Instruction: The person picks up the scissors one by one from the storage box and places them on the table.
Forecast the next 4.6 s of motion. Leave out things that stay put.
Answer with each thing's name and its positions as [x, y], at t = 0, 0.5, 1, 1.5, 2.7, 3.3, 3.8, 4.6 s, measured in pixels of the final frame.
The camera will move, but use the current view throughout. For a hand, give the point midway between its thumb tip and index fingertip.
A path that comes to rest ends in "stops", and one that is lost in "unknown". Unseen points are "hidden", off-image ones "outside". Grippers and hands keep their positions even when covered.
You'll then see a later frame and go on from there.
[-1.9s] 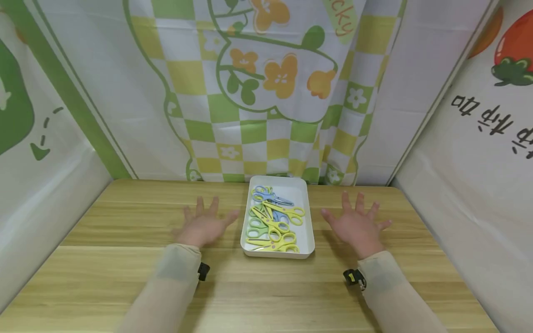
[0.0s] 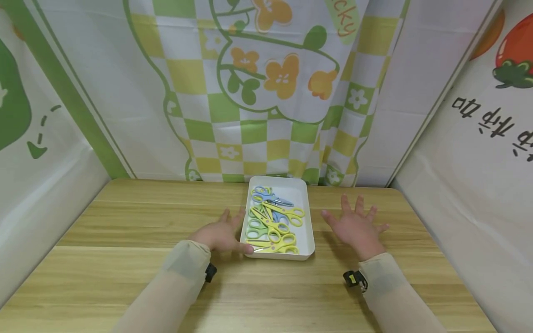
right hand: [325, 200] [323, 201] [318, 200] [308, 200] [291, 207] [294, 213] [295, 218] [298, 220]

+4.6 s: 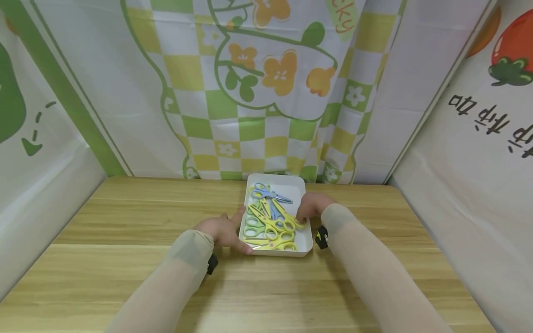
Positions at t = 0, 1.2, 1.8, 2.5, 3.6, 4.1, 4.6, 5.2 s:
yellow scissors: [287, 216] [307, 202] [335, 215] [371, 230] hidden [380, 243] stops
right hand: [296, 217] [308, 211] [335, 224] [373, 237] unknown

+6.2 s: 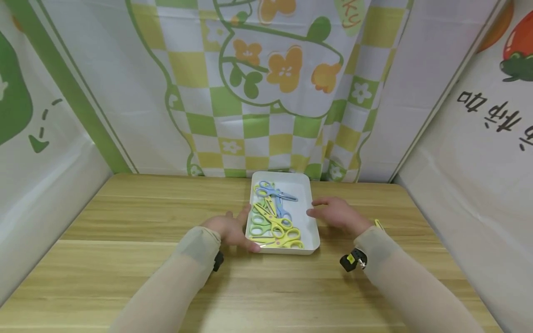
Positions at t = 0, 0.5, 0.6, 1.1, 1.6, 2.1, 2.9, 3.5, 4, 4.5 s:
yellow scissors: [282, 240] [282, 240] [282, 240] [282, 240] [284, 240] [286, 240] [289, 240] [291, 238] [296, 225] [306, 212]
right hand: [302, 206] [295, 214] [293, 217] [290, 226] [293, 229] [293, 231] [298, 230] [299, 226] [303, 219] [309, 211]

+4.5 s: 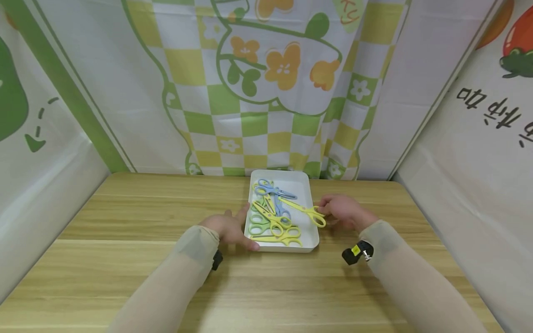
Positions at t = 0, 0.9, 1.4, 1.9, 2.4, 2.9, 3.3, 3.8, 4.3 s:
yellow scissors: [305, 210] hidden hidden [348, 216] [356, 230] [359, 238] [358, 238] [363, 239] [368, 239]

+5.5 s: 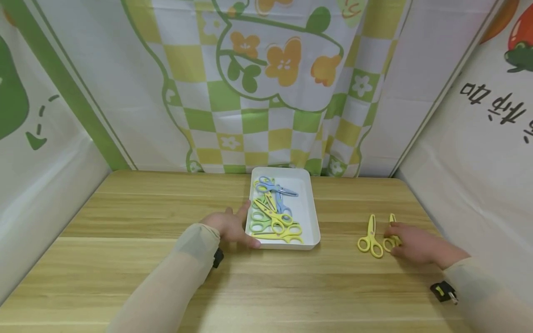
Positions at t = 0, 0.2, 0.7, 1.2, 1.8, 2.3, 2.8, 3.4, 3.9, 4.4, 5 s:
yellow scissors: [392, 235] [395, 234] [396, 232] [398, 221] [399, 233] stops
right hand: [377, 243] [383, 244] [375, 241] [360, 243] [387, 242] [390, 241] [377, 218] [323, 188] [298, 206] [293, 219] [292, 220]

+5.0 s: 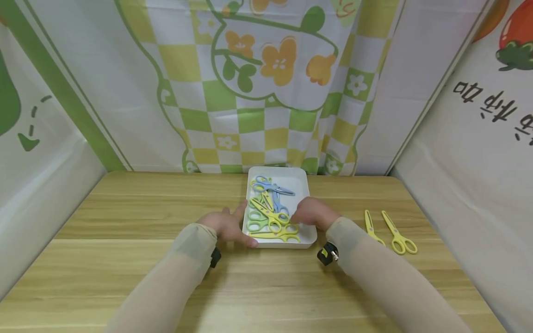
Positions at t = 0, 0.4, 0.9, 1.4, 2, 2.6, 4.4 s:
yellow scissors: [271, 216] [270, 216] [275, 218] [280, 222] [284, 219] [293, 211] [327, 210]
right hand: [289, 220] [284, 217] [289, 221] [292, 222] [295, 219] [297, 214] [335, 212]

